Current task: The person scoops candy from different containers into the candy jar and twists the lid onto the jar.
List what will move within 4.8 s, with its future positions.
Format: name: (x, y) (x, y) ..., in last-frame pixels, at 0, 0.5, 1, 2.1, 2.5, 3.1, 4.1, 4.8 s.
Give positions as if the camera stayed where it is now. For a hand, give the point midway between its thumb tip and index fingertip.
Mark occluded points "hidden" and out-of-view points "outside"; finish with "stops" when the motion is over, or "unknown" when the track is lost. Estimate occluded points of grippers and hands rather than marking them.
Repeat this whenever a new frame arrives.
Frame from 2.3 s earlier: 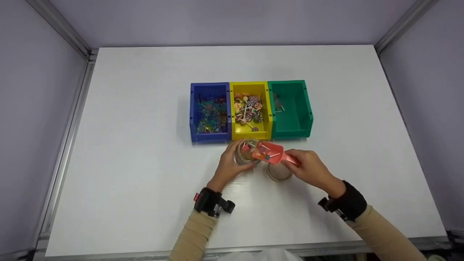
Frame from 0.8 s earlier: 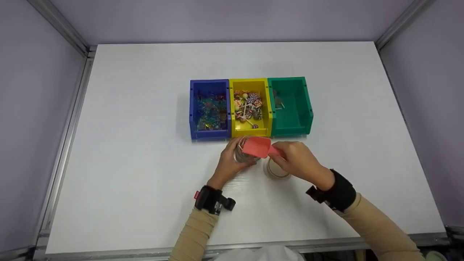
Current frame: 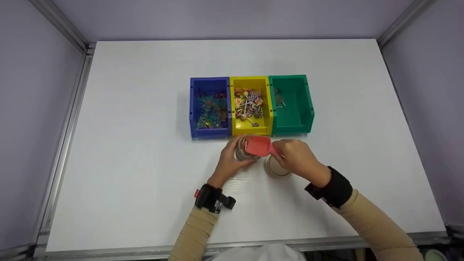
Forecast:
pink plastic scoop: (261, 146) (266, 147) (270, 148) (288, 137) (292, 129) (297, 120) (290, 116) (286, 113)
left hand: (250, 146) (250, 146) (250, 145) (195, 122) (192, 116) stops
right hand: (272, 152) (274, 153) (281, 155) (297, 143) (301, 135) (304, 126) (298, 120) (292, 115)

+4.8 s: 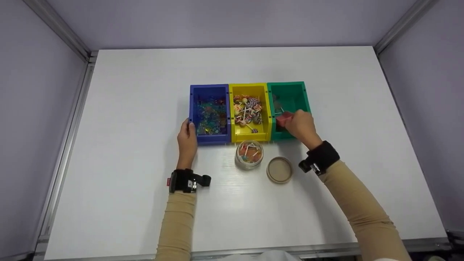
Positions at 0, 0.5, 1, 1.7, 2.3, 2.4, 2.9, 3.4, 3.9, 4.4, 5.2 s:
pink plastic scoop: (285, 120) (283, 115) (282, 109) (281, 107) (281, 106) (281, 107) (283, 103) (285, 103) stops
right hand: (291, 122) (288, 120) (286, 115) (281, 113) (281, 113) (281, 113) (284, 111) (288, 109) (288, 109) (287, 109) (290, 111)

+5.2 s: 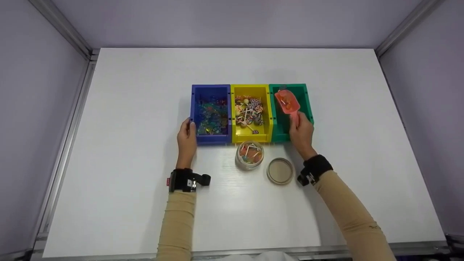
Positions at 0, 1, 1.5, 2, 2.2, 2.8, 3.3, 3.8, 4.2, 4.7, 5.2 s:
pink plastic scoop: (289, 104) (292, 112) (292, 117) (291, 121) (290, 122) (285, 135) (282, 144) (274, 152) (270, 156) stops
scoopful of orange lollipops: (286, 102) (288, 110) (289, 116) (288, 120) (287, 122) (281, 134) (278, 144) (271, 152) (267, 156) (263, 158) (254, 156)
left hand: (193, 120) (193, 120) (192, 120) (195, 123) (203, 127) (241, 149) (248, 153) stops
right hand: (292, 113) (297, 122) (297, 127) (296, 130) (296, 132) (293, 144) (290, 152) (284, 159) (280, 162) stops

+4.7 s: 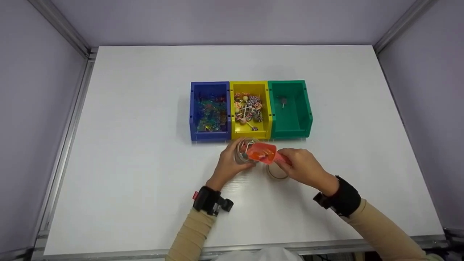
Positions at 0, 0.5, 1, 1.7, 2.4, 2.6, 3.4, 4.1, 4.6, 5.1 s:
pink plastic scoop: (265, 154) (268, 152) (271, 151) (275, 151) (274, 156) (275, 156) (283, 153) (299, 132) (294, 120) (289, 118)
scoopful of orange lollipops: (262, 154) (254, 153) (249, 150) (249, 150) (249, 150) (249, 150) (249, 150) hidden hidden hidden
left hand: (250, 149) (250, 150) (251, 149) (250, 149) (251, 148) (248, 148) (196, 126) (192, 115) stops
right hand: (275, 159) (277, 158) (282, 157) (287, 154) (286, 160) (287, 160) (296, 158) (309, 139) (300, 126) (296, 124)

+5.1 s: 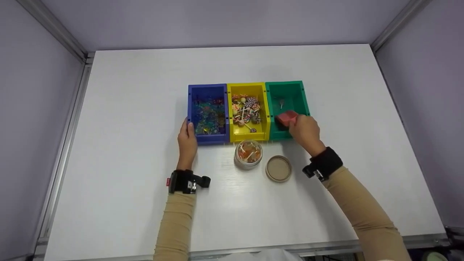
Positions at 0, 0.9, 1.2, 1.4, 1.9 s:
pink plastic scoop: (287, 119) (286, 110) (288, 108) (288, 104) (289, 98)
right hand: (294, 124) (294, 115) (297, 112) (300, 106) (299, 97)

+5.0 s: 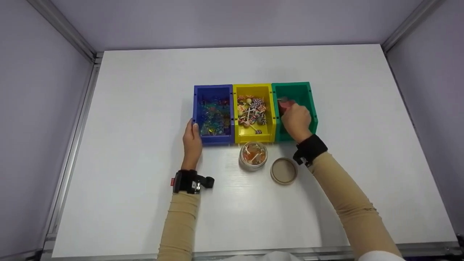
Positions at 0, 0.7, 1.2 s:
pink plastic scoop: (286, 106) (292, 109) (295, 101)
right hand: (290, 112) (299, 115) (296, 102)

